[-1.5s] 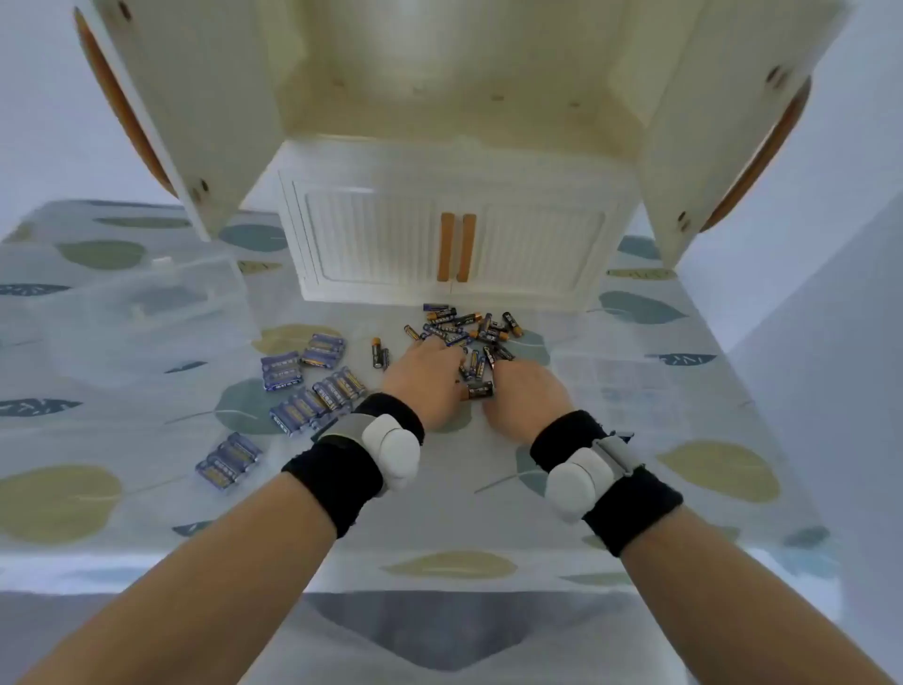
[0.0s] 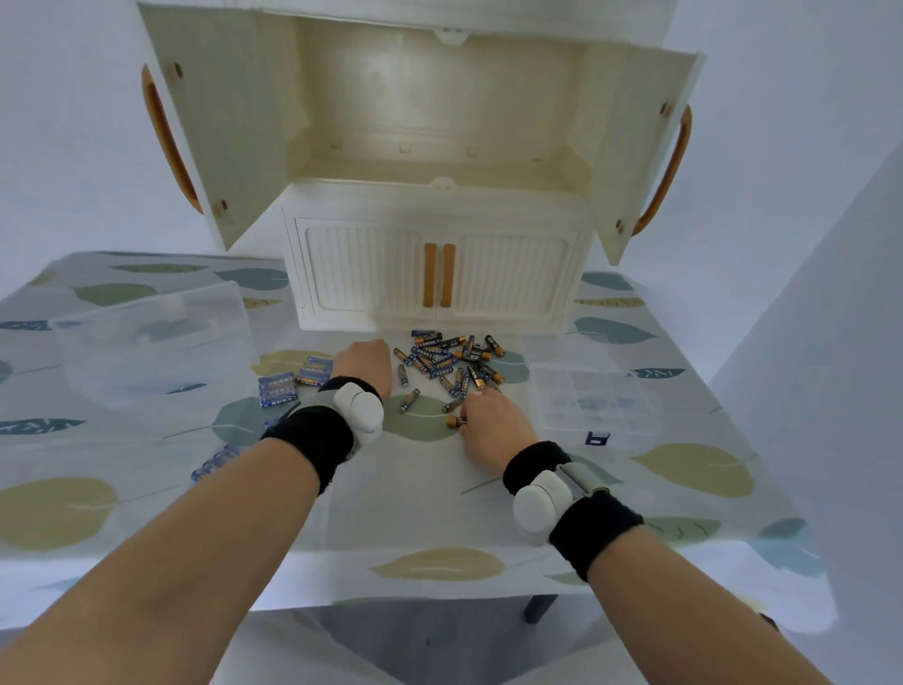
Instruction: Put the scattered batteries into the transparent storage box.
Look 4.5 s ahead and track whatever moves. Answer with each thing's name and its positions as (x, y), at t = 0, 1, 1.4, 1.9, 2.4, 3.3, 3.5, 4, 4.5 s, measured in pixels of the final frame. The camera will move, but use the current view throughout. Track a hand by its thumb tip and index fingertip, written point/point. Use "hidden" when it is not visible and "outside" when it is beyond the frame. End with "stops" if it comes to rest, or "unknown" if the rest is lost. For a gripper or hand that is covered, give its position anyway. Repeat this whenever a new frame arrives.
first bunch of black and gold batteries: (457, 419) (584, 393) (578, 415) (578, 415) (578, 415) hidden hidden hidden hidden
second bunch of black and gold batteries: hidden (568, 397) (565, 412) (562, 413) (549, 423) stops
left hand: (374, 366)/(374, 362) (579, 412)/(572, 390) (560, 408)/(554, 398) (569, 429)/(558, 405) (552, 416)/(554, 411) (488, 368)/(471, 375) (492, 377)/(474, 372) (471, 367)/(464, 359) (475, 363)/(472, 349)
right hand: (470, 418)/(469, 420) (586, 390)/(591, 388) (594, 399)/(597, 401) (589, 475)/(597, 468) (589, 408)/(599, 413) (499, 359)/(491, 357) (494, 366)/(492, 356) (505, 336)/(501, 326) (498, 348)/(494, 343)

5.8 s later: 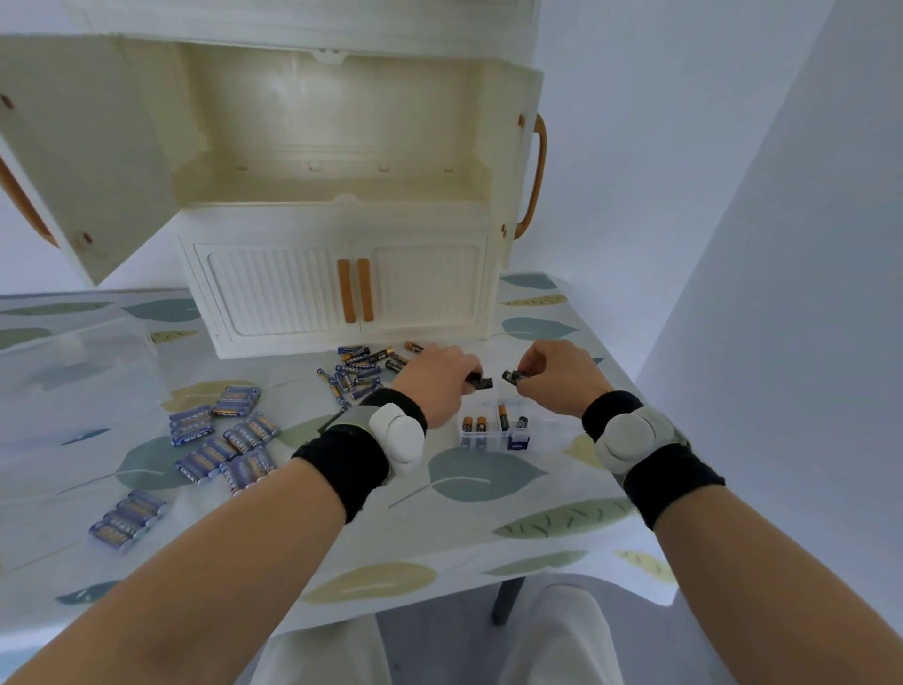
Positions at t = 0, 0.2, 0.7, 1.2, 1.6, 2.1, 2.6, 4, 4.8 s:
third bunch of black and gold batteries: (512, 377) (512, 403) (513, 420) (513, 420) (513, 420) (513, 420) (513, 420) (513, 420) hidden
fourth bunch of black and gold batteries: (480, 381) (482, 400) (477, 423) (477, 423) (477, 423) (477, 423) (477, 423) (477, 423) hidden
fifth bunch of black and gold batteries: hidden hidden hidden hidden (393, 360) (396, 356) (406, 348) (481, 350) (510, 414)
sixth bunch of black and gold batteries: hidden hidden hidden hidden hidden (382, 349) (355, 342) (442, 358) (479, 414)
left hand: (469, 381)/(476, 373) (473, 395)/(481, 389) (468, 403)/(479, 387) (406, 391)/(418, 390) (363, 365)/(375, 365) (374, 350)/(375, 348) (337, 345)/(346, 336) (435, 360)/(439, 349) (472, 406)/(475, 399)
right hand: (521, 383)/(521, 378) (523, 407)/(524, 400) (511, 397)/(513, 399) (459, 379)/(459, 384) (412, 364)/(409, 371) (397, 353)/(404, 352) (416, 351)/(418, 351) (479, 361)/(486, 344) (518, 410)/(516, 400)

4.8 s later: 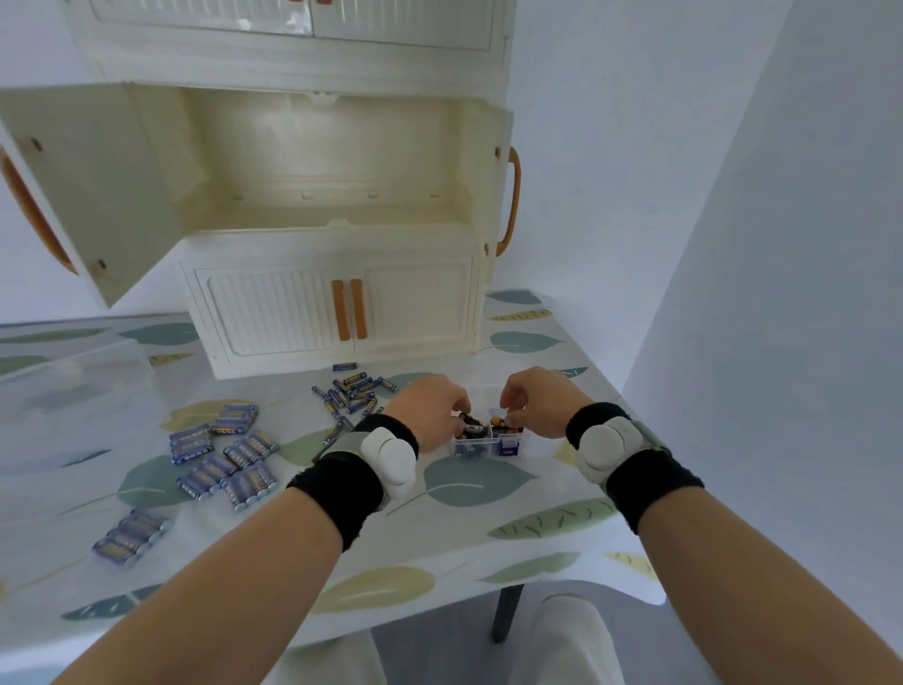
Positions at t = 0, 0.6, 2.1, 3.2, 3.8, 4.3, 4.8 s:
first bunch of blue batteries: hidden hidden (372, 436) (479, 375) (494, 393) hidden hidden
second bunch of blue batteries: hidden hidden hidden (455, 375) (460, 391) (464, 403) hidden
left hand: (464, 415)/(466, 408) (469, 408)/(457, 406) (344, 430)/(311, 414) (455, 382)/(449, 372) (468, 394)/(474, 382) (405, 379)/(422, 380) (315, 414)/(340, 383)
right hand: (508, 418)/(505, 409) (495, 397)/(493, 403) (377, 432)/(373, 432) (484, 377)/(481, 375) (496, 391)/(494, 380) (461, 371)/(454, 368) (382, 402)/(369, 400)

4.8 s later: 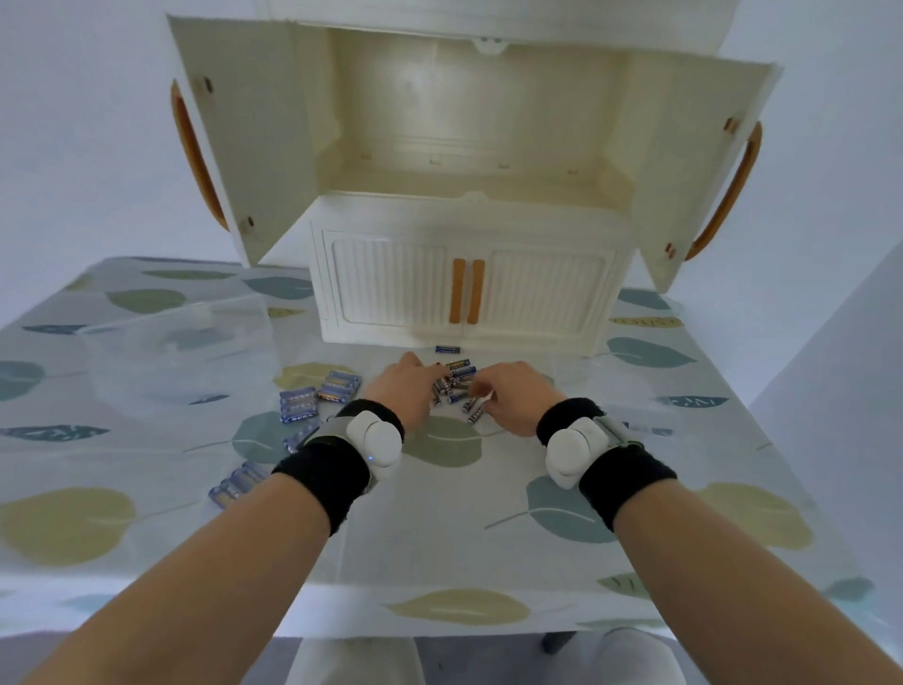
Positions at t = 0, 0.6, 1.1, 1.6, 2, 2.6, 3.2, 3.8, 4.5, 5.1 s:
third bunch of blue batteries: (477, 408) (466, 409) (475, 398) (480, 414) (525, 385) (636, 403) hidden hidden hidden hidden
fourth bunch of blue batteries: hidden (435, 400) (442, 400) (451, 410) (505, 387) (590, 407) hidden hidden hidden hidden
left hand: (417, 398)/(445, 369) (410, 394)/(423, 385) (435, 397)/(436, 386) (444, 406)/(443, 397) (497, 387)/(497, 385) (580, 401)/(580, 397) (498, 376)/(515, 373) (405, 386)/(412, 379) (425, 376)/(443, 367) (450, 381)/(454, 373)
right hand: (489, 400)/(474, 394) (467, 409)/(468, 402) (478, 401)/(476, 391) (484, 414)/(483, 411) (530, 388)/(527, 388) (639, 407)/(625, 405) (569, 380)/(560, 372) (494, 385)/(479, 376) (473, 390)/(463, 389) (485, 392)/(491, 398)

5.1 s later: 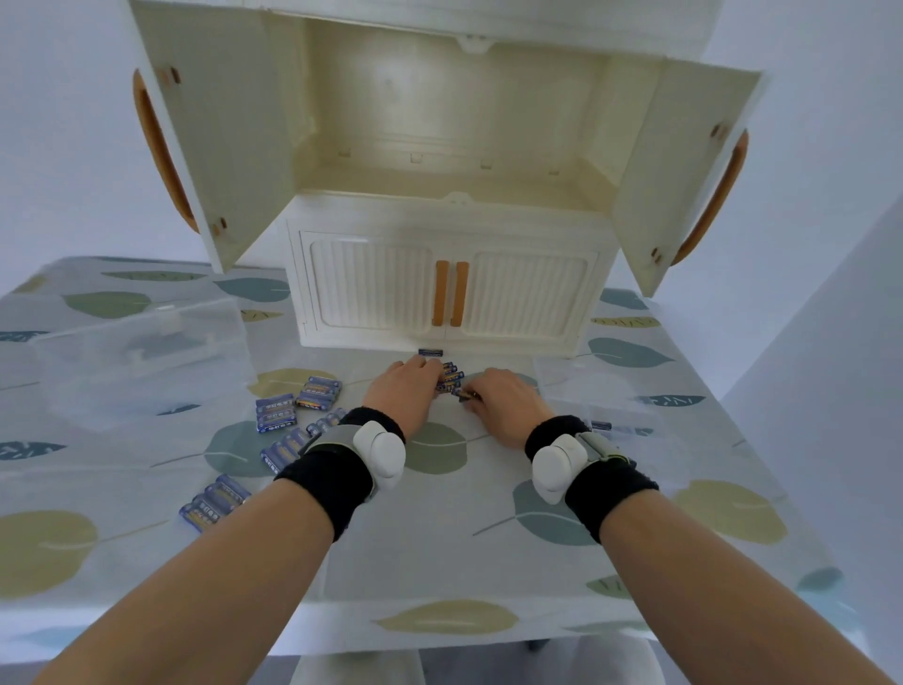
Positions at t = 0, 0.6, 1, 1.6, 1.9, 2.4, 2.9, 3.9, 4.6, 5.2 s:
fifth bunch of blue batteries: (466, 395) (599, 398) (597, 425) hidden hidden hidden hidden hidden hidden hidden
sixth bunch of blue batteries: (444, 381) (575, 403) (569, 420) hidden hidden hidden hidden hidden hidden hidden
seventh bunch of blue batteries: hidden hidden hidden hidden (449, 379) (447, 391) (472, 403) (607, 392) (602, 426) hidden
eighth bunch of blue batteries: hidden hidden hidden hidden hidden hidden (454, 366) (575, 391) (564, 419) hidden
left hand: (432, 385)/(436, 376) (564, 398)/(571, 390) (562, 405)/(571, 388) (433, 382)/(454, 371) (411, 381)/(435, 347) (405, 370)/(415, 357) (432, 367)/(442, 354) (568, 388)/(565, 384) (528, 383)/(531, 378) (394, 364)/(408, 350)
right hand: (468, 396)/(474, 401) (606, 400)/(605, 402) (599, 412)/(594, 394) (499, 380)/(491, 370) (460, 379)/(456, 370) (448, 395)/(459, 385) (474, 405)/(477, 403) (606, 395)/(609, 394) (588, 386)/(586, 378) (451, 369)/(441, 357)

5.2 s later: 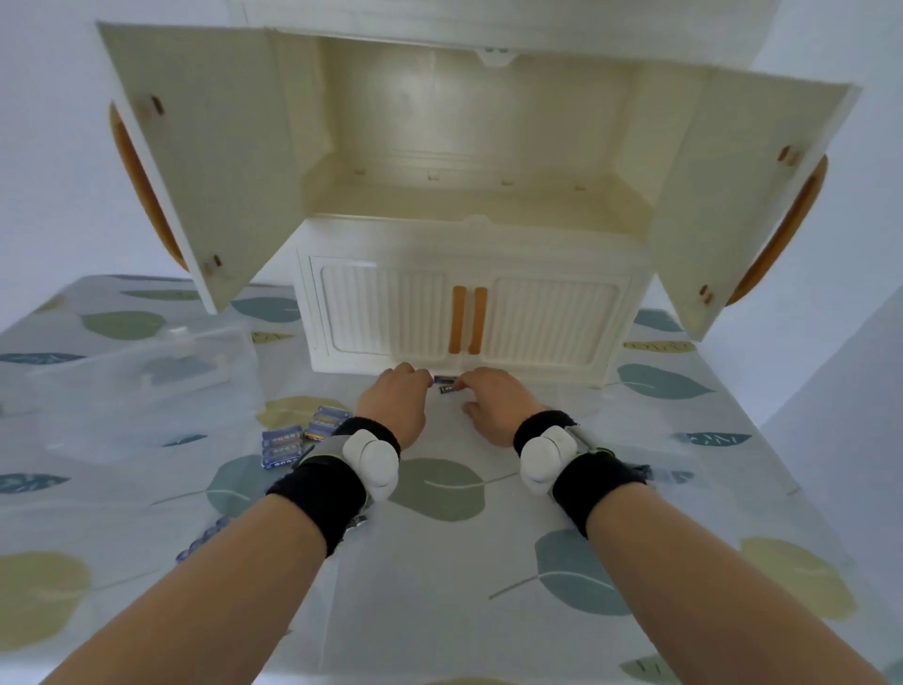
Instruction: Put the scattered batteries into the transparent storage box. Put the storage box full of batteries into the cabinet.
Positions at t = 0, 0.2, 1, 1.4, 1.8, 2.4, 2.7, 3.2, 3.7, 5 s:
small transparent compartment storage box: (646, 483) (646, 483) (646, 483) (646, 483) (646, 483) (593, 487) (582, 485) (581, 483) (573, 477) (554, 467)
ninth bunch of blue batteries: (449, 384) (449, 385) (470, 422) (586, 410) (641, 472) hidden hidden hidden hidden hidden
left hand: (411, 395)/(426, 379) (410, 390)/(430, 370) (451, 407)/(461, 397) (537, 405)/(533, 406) (590, 447)/(577, 417) (534, 438)/(553, 387) (474, 451)/(524, 445) (582, 533)/(581, 485) (561, 477)/(566, 460) (542, 446)/(545, 435)
right hand: (472, 401)/(461, 387) (462, 394)/(448, 379) (483, 419)/(480, 419) (592, 414)/(592, 413) (652, 463)/(657, 431) (703, 432)/(678, 454) (701, 426)/(665, 452) (609, 499)/(626, 457) (574, 494)/(577, 464) (568, 484)/(567, 454)

